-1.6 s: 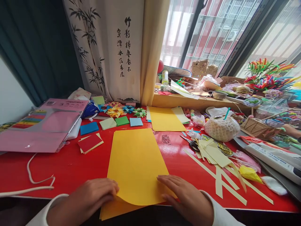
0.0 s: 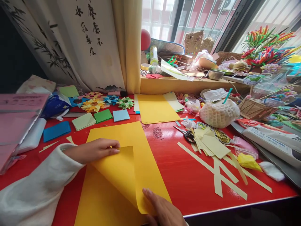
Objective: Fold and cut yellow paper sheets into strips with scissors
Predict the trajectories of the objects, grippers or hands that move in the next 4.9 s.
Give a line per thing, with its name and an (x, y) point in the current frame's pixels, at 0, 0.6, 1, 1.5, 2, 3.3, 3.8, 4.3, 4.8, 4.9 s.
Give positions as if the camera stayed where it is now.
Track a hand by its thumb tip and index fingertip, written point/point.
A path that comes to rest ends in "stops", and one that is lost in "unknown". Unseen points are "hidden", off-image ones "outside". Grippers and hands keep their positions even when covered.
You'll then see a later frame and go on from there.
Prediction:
yellow paper sheet: (126, 157) (129, 156) (130, 159) (131, 158) (131, 158) (132, 158) (132, 159) (132, 146) (128, 158) (128, 159)
left hand: (120, 150)/(116, 152) (129, 141)/(128, 141) (131, 141)/(129, 142) (132, 140)/(129, 140) (133, 140)/(129, 140) (132, 139)/(128, 140) (133, 140)/(128, 140) (141, 170)/(143, 160) outside/(153, 198) outside/(153, 199)
right hand: (151, 215)/(150, 192) (147, 214)/(145, 193) (153, 220)/(143, 200) (152, 219)/(145, 198) (151, 223)/(145, 197) outside/(147, 200) (152, 225)/(146, 201) (149, 225)/(146, 200) outside/(145, 204) outside/(146, 203)

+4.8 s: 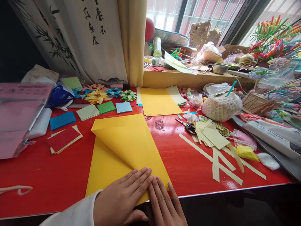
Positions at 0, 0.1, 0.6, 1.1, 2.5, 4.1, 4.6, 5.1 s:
yellow paper sheet: (132, 146) (132, 146) (133, 146) (132, 148) (133, 153) (112, 179) stops
black-handled scissors: (187, 127) (187, 127) (187, 127) (187, 127) (186, 125) hidden hidden (257, 190)
left hand: (146, 222)/(156, 179) (145, 220)/(155, 179) (114, 172)/(123, 154) (99, 159)/(104, 141) (102, 161)/(112, 156) (182, 216)/outside outside (110, 179)/(119, 174)
right hand: (153, 204)/(148, 184) (152, 205)/(149, 184) (152, 201)/(149, 184) (157, 205)/(152, 188) (190, 128)/(189, 123) unknown

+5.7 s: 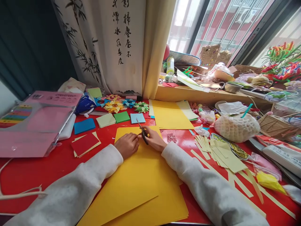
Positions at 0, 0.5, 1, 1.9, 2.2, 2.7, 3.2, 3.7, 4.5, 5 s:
yellow paper sheet: (134, 173) (135, 172) (136, 177) (134, 173) (137, 165) (140, 154) (136, 151) (136, 147) (134, 145) (129, 127)
black-handled scissors: (143, 132) (142, 132) (144, 133) (154, 126) (153, 125) (167, 114) (163, 132) (166, 140) (165, 143) (164, 146)
left hand: (139, 142)/(140, 139) (121, 183)/(126, 174) outside/(95, 225) (140, 141)/(135, 143) (144, 136)/(142, 135) (135, 146)/(140, 134) (133, 142)/(135, 128) (131, 143)/(133, 128) (130, 143)/(132, 124) (123, 130)/(117, 107)
right hand: (141, 135)/(140, 129) (140, 137)/(140, 130) (141, 135)/(141, 129) (150, 128)/(152, 120) (152, 127)/(150, 120) (164, 113)/(164, 109) (159, 129)/(156, 134) (166, 139)/(159, 143) (162, 143)/(158, 146) (163, 146)/(158, 147)

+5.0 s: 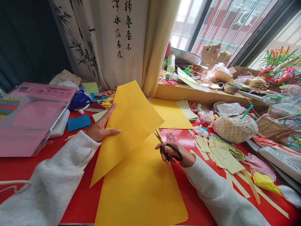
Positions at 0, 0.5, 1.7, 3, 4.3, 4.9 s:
yellow paper sheet: (128, 126) (135, 149) (146, 135) (145, 109) (149, 113) (149, 112)
black-handled scissors: (165, 146) (176, 136) (185, 135) (168, 146) stops
left hand: (122, 129)/(115, 104) (128, 145)/(134, 124) (129, 141)/(132, 129) (121, 125)/(123, 119) (128, 127)/(129, 123) (128, 127)/(128, 123)
right hand: (164, 147)/(158, 148) (168, 139)/(168, 133) (175, 134)/(177, 129) (161, 149)/(158, 145) (161, 147)/(158, 144) (160, 145)/(160, 147)

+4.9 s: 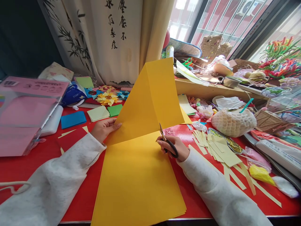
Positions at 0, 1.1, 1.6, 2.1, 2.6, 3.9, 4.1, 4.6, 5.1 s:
yellow paper sheet: (146, 107) (145, 107) (146, 107) (147, 110) (147, 111) (148, 117) stops
left hand: (124, 123)/(125, 119) (124, 123)/(125, 119) (124, 124)/(125, 119) (124, 125)/(126, 120) (124, 126)/(126, 120) (125, 129)/(128, 124) stops

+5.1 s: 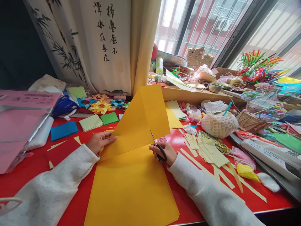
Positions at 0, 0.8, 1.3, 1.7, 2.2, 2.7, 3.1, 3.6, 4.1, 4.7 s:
yellow paper sheet: (139, 124) (141, 128) (141, 127) (141, 128) (142, 129) (143, 131) (143, 132) (139, 135) (136, 173) (130, 165)
black-handled scissors: (157, 146) (157, 145) (157, 145) (158, 145) (158, 144) (158, 144) (158, 144) (183, 128) (171, 131) (167, 135)
left hand: (117, 137)/(120, 132) (119, 139)/(122, 135) (119, 139)/(122, 135) (119, 140)/(123, 136) (120, 141)/(124, 136) (121, 142)/(124, 137) (121, 142)/(124, 138) (121, 143)/(124, 138) (125, 159)/(130, 149) (128, 144)/(128, 141)
right hand: (150, 147)/(153, 152) (150, 146)/(156, 153) (150, 147)/(157, 153) (151, 146)/(157, 153) (151, 146)/(156, 153) (151, 145)/(157, 151) (151, 146)/(157, 152) (174, 125)/(174, 122) (164, 136)/(164, 130) (161, 139)/(161, 133)

